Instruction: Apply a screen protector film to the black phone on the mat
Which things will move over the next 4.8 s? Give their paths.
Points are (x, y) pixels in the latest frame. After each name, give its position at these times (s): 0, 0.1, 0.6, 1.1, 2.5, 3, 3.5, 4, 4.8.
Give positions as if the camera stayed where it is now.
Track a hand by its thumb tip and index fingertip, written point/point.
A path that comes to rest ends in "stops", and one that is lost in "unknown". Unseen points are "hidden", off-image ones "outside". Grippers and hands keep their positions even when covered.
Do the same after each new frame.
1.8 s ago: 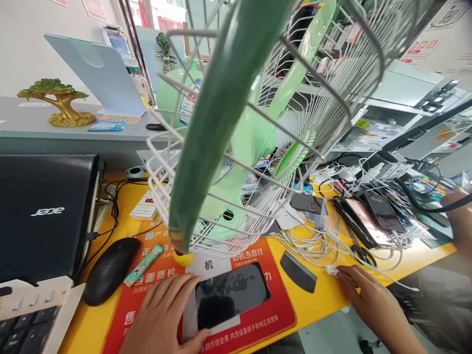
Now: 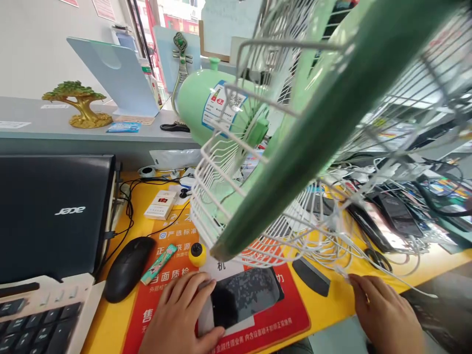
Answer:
black and grey squeegee card: (310, 275) (310, 275) (301, 267) (269, 286) (225, 308) (225, 309) (250, 294) (278, 285) (278, 292)
left hand: (211, 323)/(213, 285) (211, 322)/(214, 285) (212, 322)/(215, 284) (212, 330)/(215, 289) (217, 331)/(212, 282) (223, 335)/(215, 280) (214, 330)/(219, 277) (213, 327)/(220, 281) (209, 329)/(218, 282)
right hand: (352, 286)/(347, 280) (355, 286)/(350, 276) (312, 275)/(308, 271) (273, 275)/(281, 286) (234, 290)/(243, 304) (231, 291)/(242, 309) (255, 281)/(266, 297) (276, 275)/(287, 294) (274, 281)/(285, 299)

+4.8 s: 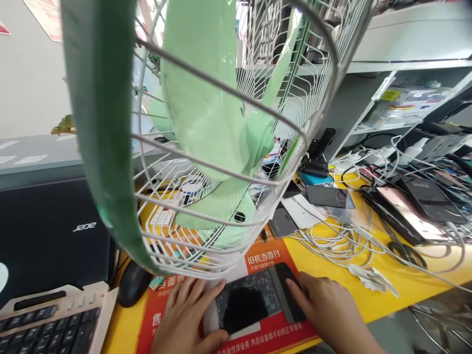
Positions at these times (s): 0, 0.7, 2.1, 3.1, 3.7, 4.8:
black and grey squeegee card: (288, 292) (252, 302) (268, 294) (245, 294) (240, 299) (226, 304)
right hand: (281, 281)/(294, 299) (258, 288)/(263, 302) (267, 275)/(268, 269) (246, 288)/(249, 294) (240, 291)/(245, 302) (227, 300)/(232, 312)

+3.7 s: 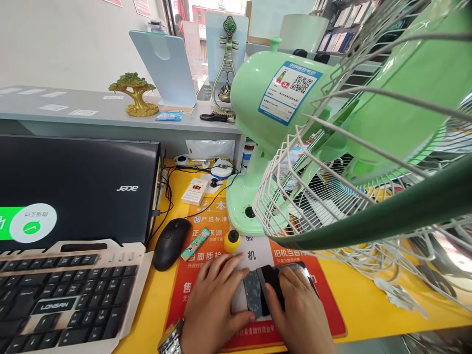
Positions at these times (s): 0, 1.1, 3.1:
black and grey squeegee card: (269, 288) (256, 291) (346, 271)
small white wipe: (382, 284) (382, 284) (338, 282)
left hand: (246, 318)/(251, 276) (247, 317)/(247, 267) unknown
right hand: (270, 282)/(274, 293) (258, 287)/(261, 299) (355, 286)/(348, 282)

